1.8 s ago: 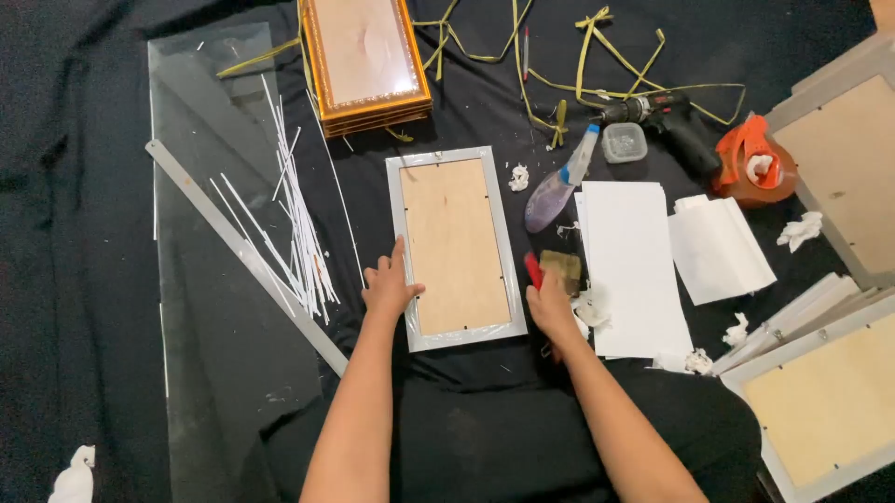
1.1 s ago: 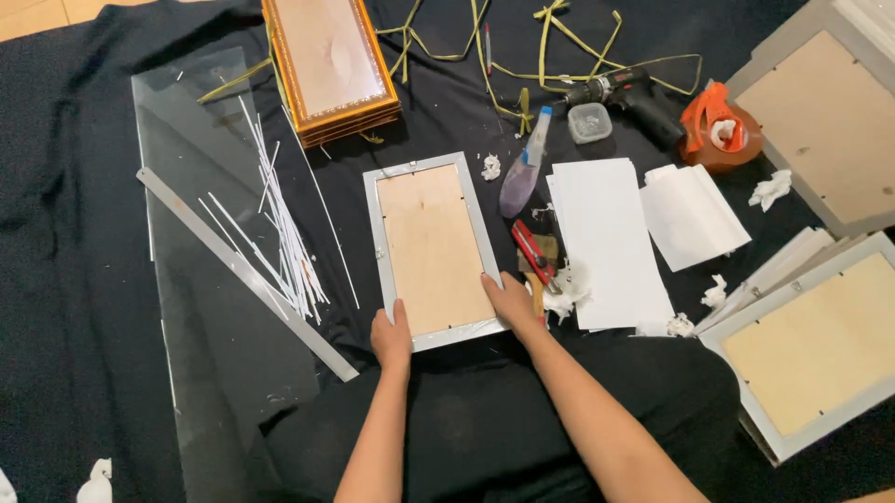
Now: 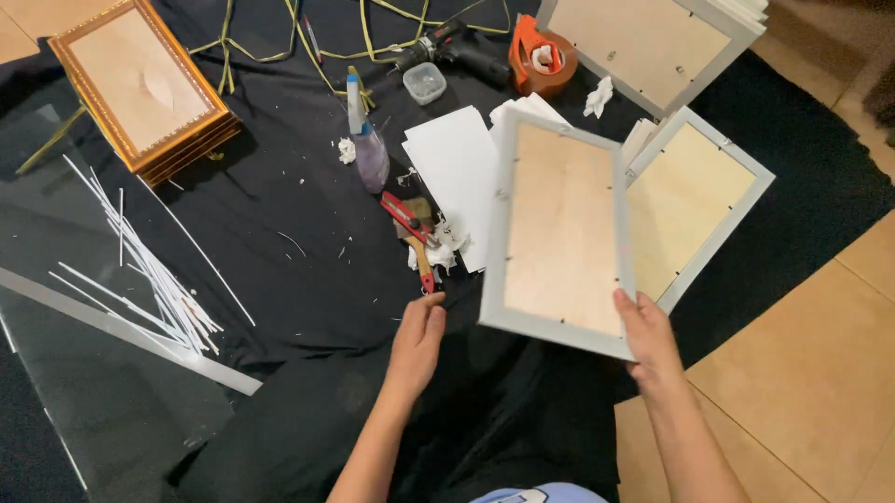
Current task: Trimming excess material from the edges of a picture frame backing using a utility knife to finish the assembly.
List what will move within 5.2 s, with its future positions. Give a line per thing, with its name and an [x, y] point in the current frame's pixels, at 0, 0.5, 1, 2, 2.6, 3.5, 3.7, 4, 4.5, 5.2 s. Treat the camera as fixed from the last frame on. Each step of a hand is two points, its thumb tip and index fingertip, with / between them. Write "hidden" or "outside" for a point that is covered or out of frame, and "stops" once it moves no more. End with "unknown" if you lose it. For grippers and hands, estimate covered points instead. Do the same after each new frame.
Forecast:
gray picture frame with plywood backing: [562, 232] [681, 201] [673, 206] [671, 210] [647, 233] stops
left hand: [438, 313]/[443, 298] [386, 338]/[374, 339] [391, 329]/[386, 346] [388, 327]/[377, 341] [391, 328]/[381, 341] [311, 309]/[312, 305] [223, 248]/[223, 245] [150, 179]/[137, 184] [118, 168]/[107, 175] [115, 162]/[122, 183]
right hand: [622, 297]/[613, 295] [703, 267]/[700, 268] [676, 270]/[684, 276] [675, 279]/[681, 294] [656, 239]/[693, 226] [409, 253]/[394, 230] [411, 250]/[404, 223] [405, 239]/[411, 220] stops

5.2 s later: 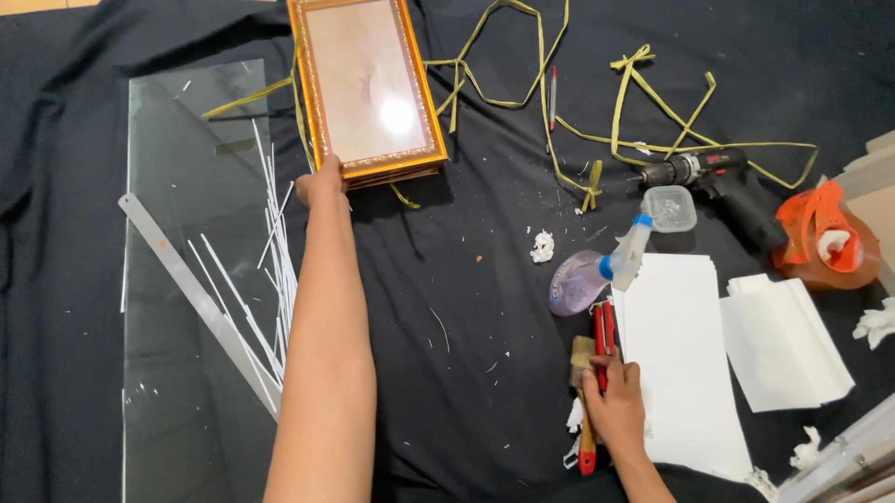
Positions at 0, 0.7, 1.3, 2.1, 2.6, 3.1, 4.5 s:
gold picture frame with gray and plywood back: [366, 81] [412, 184] [468, 332] [456, 329] [464, 326] [488, 321] [456, 344]
paintbrush with red-tipped wooden handle: [583, 388] [599, 399] [624, 458] stops
left hand: [332, 157]/[325, 175] [363, 280]/[343, 243] [432, 444]/[415, 402] [444, 437]/[397, 403] [446, 438]/[404, 405] [462, 437]/[434, 396] [414, 403]/[399, 384]
right hand: [586, 377]/[595, 361] [593, 366]/[600, 355] [598, 376]/[549, 375] [532, 408]/[540, 393] [530, 368]/[536, 380] [545, 400]/[543, 377] [534, 417]/[537, 390]

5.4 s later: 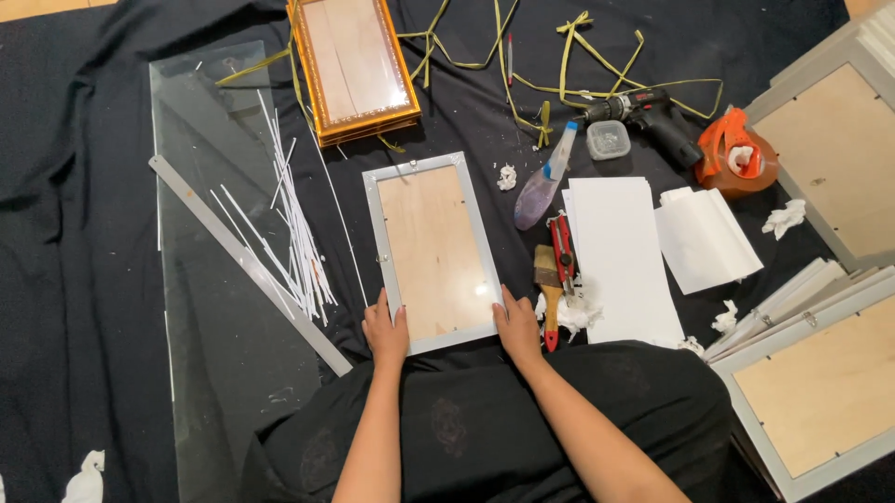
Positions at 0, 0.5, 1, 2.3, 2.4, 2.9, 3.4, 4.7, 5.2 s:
red utility knife: [564, 250] [562, 248] [538, 267] [509, 293] [505, 295] [483, 223] [463, 192] stops
left hand: [401, 309]/[384, 289] [406, 309]/[383, 289] [406, 308]/[382, 287] [407, 309]/[383, 288] [407, 309]/[383, 287] [407, 310]/[384, 288] [451, 336]/[394, 284] [453, 338]/[401, 284] [452, 344]/[402, 286]
right hand: [497, 304]/[504, 287] [571, 256]/[575, 246] [542, 256]/[541, 241] [514, 274]/[503, 292] [508, 278]/[500, 291] [477, 207]/[480, 210] [462, 195]/[468, 184] [461, 197]/[467, 183] [463, 205]/[466, 192]

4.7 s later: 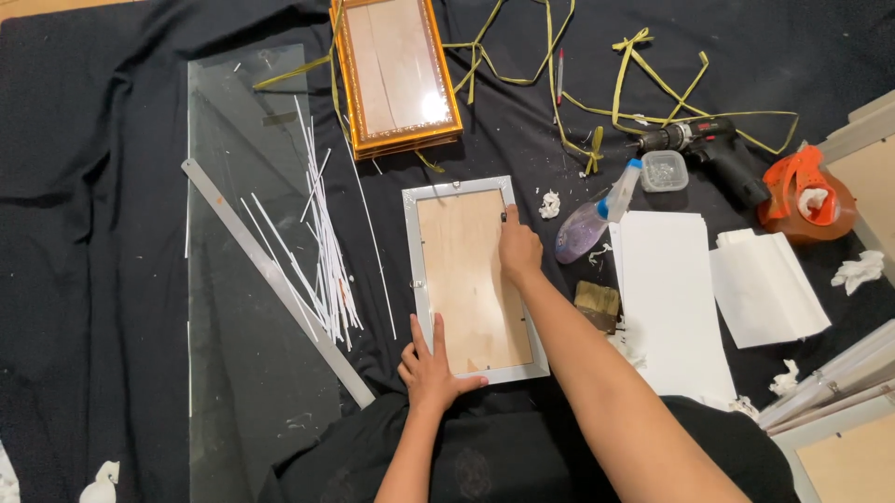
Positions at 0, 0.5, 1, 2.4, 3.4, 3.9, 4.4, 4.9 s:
red utility knife: [505, 221] [507, 227] [508, 222] [501, 231] [507, 258] [501, 218] [503, 235] [510, 260]
left hand: [489, 377]/[435, 314] [485, 382]/[436, 316] [486, 382]/[436, 317] [433, 301]/[420, 260] stops
right hand: [506, 224]/[511, 208] [507, 234]/[510, 218] [508, 229]/[514, 210] [503, 235]/[508, 219] [510, 264]/[513, 246] [501, 223]/[506, 209] [504, 241]/[509, 227] [514, 266]/[514, 248]

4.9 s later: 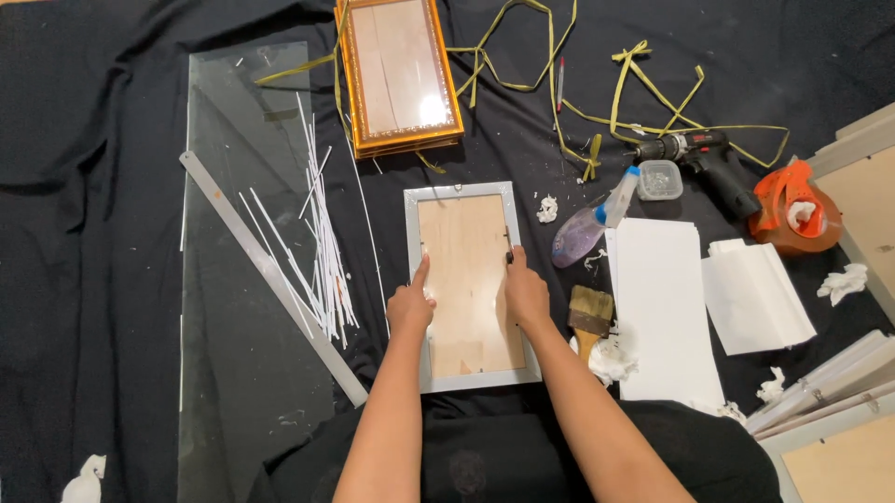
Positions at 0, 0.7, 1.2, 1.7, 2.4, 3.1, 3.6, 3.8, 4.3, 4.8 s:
red utility knife: [510, 260] [511, 270] [510, 263] [514, 274] [510, 267] [518, 305] [521, 303] [513, 268] [507, 261] [520, 310]
right hand: [514, 266]/[515, 249] [514, 281]/[516, 252] [515, 269]/[515, 243] [516, 293]/[516, 265] [514, 274]/[513, 247] [521, 323]/[521, 289] [530, 315]/[523, 285] [522, 280]/[519, 251] [513, 270]/[509, 243] [518, 321]/[523, 294]

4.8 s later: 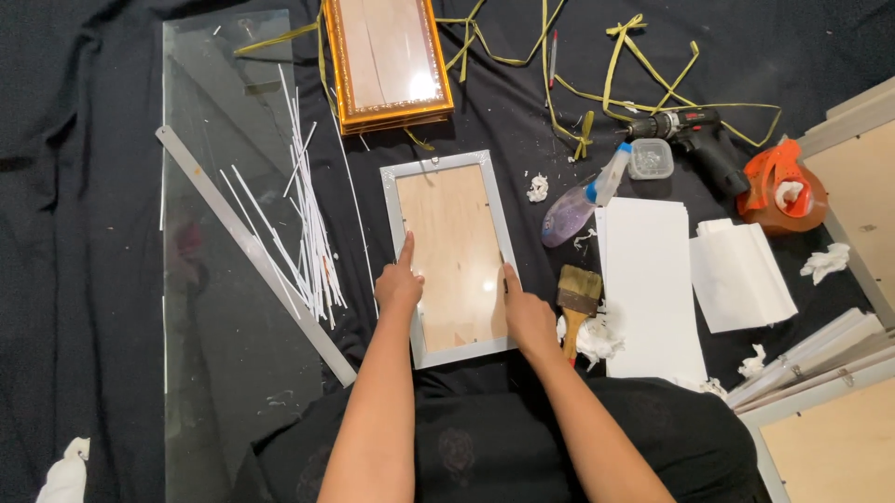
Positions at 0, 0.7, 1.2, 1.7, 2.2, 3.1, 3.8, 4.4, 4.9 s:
red utility knife: [506, 285] [513, 318] [522, 317] [516, 327] [522, 328] [526, 353] [505, 344] [488, 339] [488, 335]
right hand: [504, 295]/[509, 269] [523, 328]/[518, 298] [532, 330]/[527, 296] [524, 344]/[518, 309] [530, 342]/[523, 307] [535, 373]/[527, 337] [502, 361]/[501, 333] [467, 351]/[452, 340] [466, 349]/[452, 340]

